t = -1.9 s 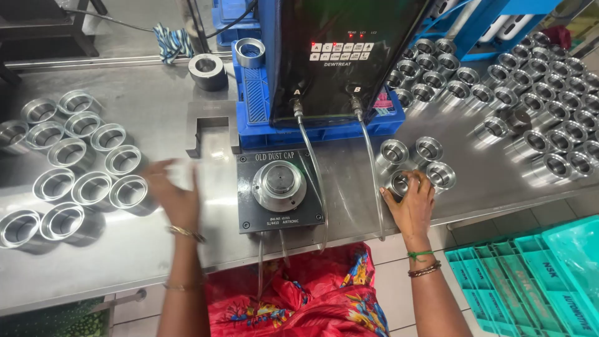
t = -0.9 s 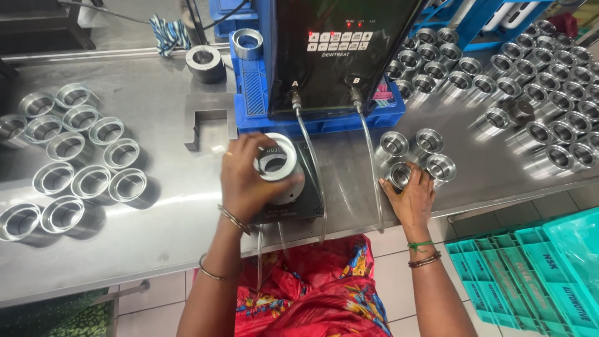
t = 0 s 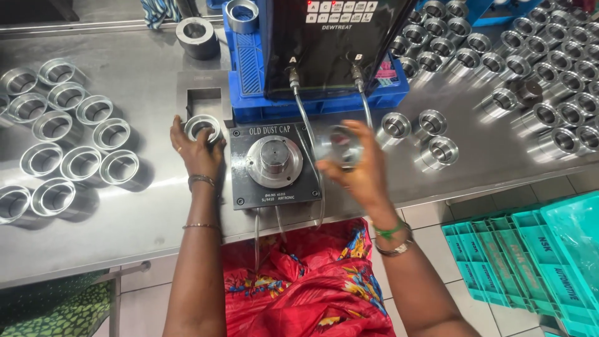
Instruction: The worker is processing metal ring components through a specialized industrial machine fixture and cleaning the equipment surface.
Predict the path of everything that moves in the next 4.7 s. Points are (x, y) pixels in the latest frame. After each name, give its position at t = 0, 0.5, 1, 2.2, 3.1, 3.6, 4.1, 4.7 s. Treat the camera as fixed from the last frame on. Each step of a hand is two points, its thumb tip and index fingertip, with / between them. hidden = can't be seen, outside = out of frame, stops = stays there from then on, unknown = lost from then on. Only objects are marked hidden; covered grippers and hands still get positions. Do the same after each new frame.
shiny steel ring cup: (202, 130) (203, 125) (206, 121) (185, 159) (139, 157) stops
shiny steel ring cup: (339, 148) (271, 151) (277, 157) (277, 157) (282, 159) (285, 157) (195, 127) (207, 149)
shiny steel ring cup: (395, 127) (395, 127) (395, 127) (399, 166) stops
left hand: (223, 144)/(214, 134) (226, 138)/(209, 128) (220, 138)/(203, 122) (212, 166)/(188, 162) (307, 186)/(282, 135) (310, 183)/(288, 135) (224, 127)/(189, 111) (231, 155)/(210, 137)
right hand: (315, 166)/(347, 122) (254, 173)/(266, 127) (372, 123)/(383, 113) (383, 177)/(398, 169) (383, 176)/(410, 155) (384, 175)/(409, 154) (383, 174)/(409, 153) (381, 177)/(416, 151)

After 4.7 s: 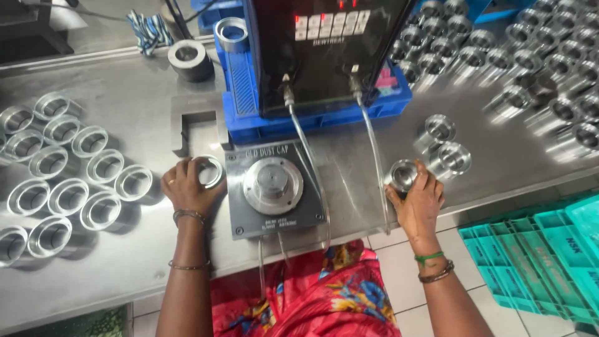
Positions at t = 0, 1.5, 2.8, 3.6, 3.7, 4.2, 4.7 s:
shiny steel ring cup: (206, 172) (197, 141) (199, 127) (173, 163) (169, 163) (161, 167) (162, 167)
left hand: (228, 180)/(206, 163) (219, 164)/(195, 147) (219, 150)/(198, 145) (188, 167)/(172, 164) (186, 166)/(162, 160) (176, 161)/(159, 161) (179, 166)/(159, 162)

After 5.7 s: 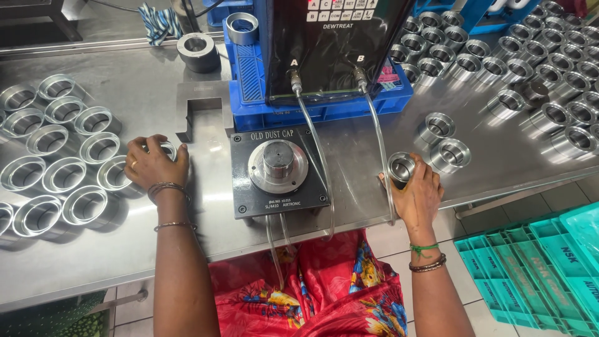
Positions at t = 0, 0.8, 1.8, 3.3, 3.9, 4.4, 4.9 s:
shiny steel ring cup: (166, 152) (165, 152) (166, 151) (123, 157) (102, 159) stops
shiny steel ring cup: (402, 168) (401, 168) (404, 169) (284, 165) stops
left hand: (183, 149)/(164, 142) (184, 149)/(165, 142) (184, 149)/(166, 140) (146, 153)/(123, 145) (151, 160)/(129, 148) (154, 160)/(137, 152) (155, 160)/(139, 152)
right hand: (380, 177)/(413, 155) (378, 179)/(414, 153) (379, 178)/(415, 154) (406, 163)/(421, 150) (418, 179)/(428, 176) (409, 177)/(419, 174) (410, 177)/(421, 175)

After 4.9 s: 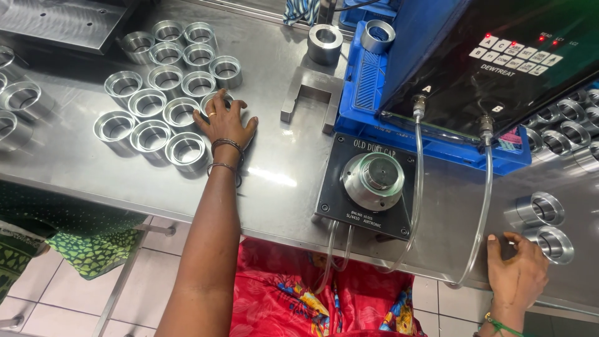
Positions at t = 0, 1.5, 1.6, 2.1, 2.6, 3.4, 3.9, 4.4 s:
shiny steel ring cup: (550, 245) (550, 245) (550, 245) (550, 245) (550, 245) (550, 245) (550, 245) (523, 247)
left hand: (255, 123)/(246, 110) (259, 123)/(247, 107) (259, 121)/(238, 95) (291, 107)/(261, 71) (304, 146)/(299, 111) (305, 147)/(300, 112) (305, 147)/(301, 112) (376, 176)/(372, 137)
right hand: (493, 242)/(506, 245) (495, 238)/(507, 239) (495, 238)/(508, 240) (495, 238)/(508, 237) (498, 240)/(510, 239) (500, 240)/(512, 240) (504, 241)/(522, 238) (497, 244)/(542, 246)

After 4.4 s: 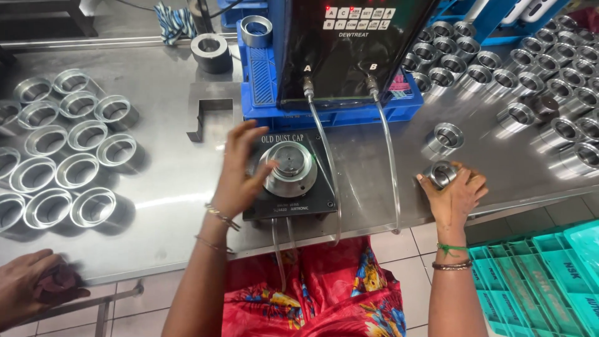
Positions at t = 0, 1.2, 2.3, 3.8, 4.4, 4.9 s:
shiny steel ring cup: (288, 163) (292, 156) (211, 144) hidden (136, 183) (136, 183)
shiny steel ring cup: (443, 174) (439, 173) (287, 158) (284, 163) (289, 167) (265, 130)
shiny steel ring cup: (446, 138) (446, 138) (446, 138) (436, 166) stops
left hand: (280, 163)/(265, 129) (314, 181)/(292, 138) (235, 157)/(219, 150) (191, 163)/(182, 157) (304, 196)/(296, 145) (301, 155)/(270, 128)
right hand: (419, 180)/(451, 168) (416, 176)/(452, 159) (270, 178)/(282, 129) (411, 172)/(445, 155) stops

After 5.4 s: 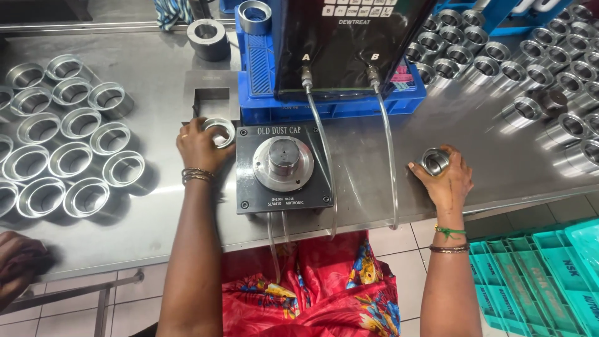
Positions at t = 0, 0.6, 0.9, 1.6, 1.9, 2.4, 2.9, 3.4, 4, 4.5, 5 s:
shiny steel ring cup: (218, 133) (213, 114) (210, 114) (160, 144) stops
shiny steel ring cup: (434, 161) (317, 147) (280, 151) (284, 164) (288, 161) (290, 159) (214, 109) (220, 137) (213, 109) (194, 143) (175, 139)
left hand: (238, 146)/(224, 138) (227, 137)/(213, 119) (225, 134)/(212, 121) (233, 138)/(215, 118) (303, 190)/(290, 138) (309, 190)/(290, 132) (249, 124)/(216, 127) (235, 154)/(227, 142) (229, 127)/(214, 114) (219, 154)/(195, 151) (200, 147)/(176, 152)
right hand: (410, 168)/(443, 148) (295, 168)/(317, 115) (262, 176)/(272, 122) (413, 172)/(427, 162) (412, 172)/(421, 165) (417, 169)/(425, 163) (419, 168)/(426, 162) stops

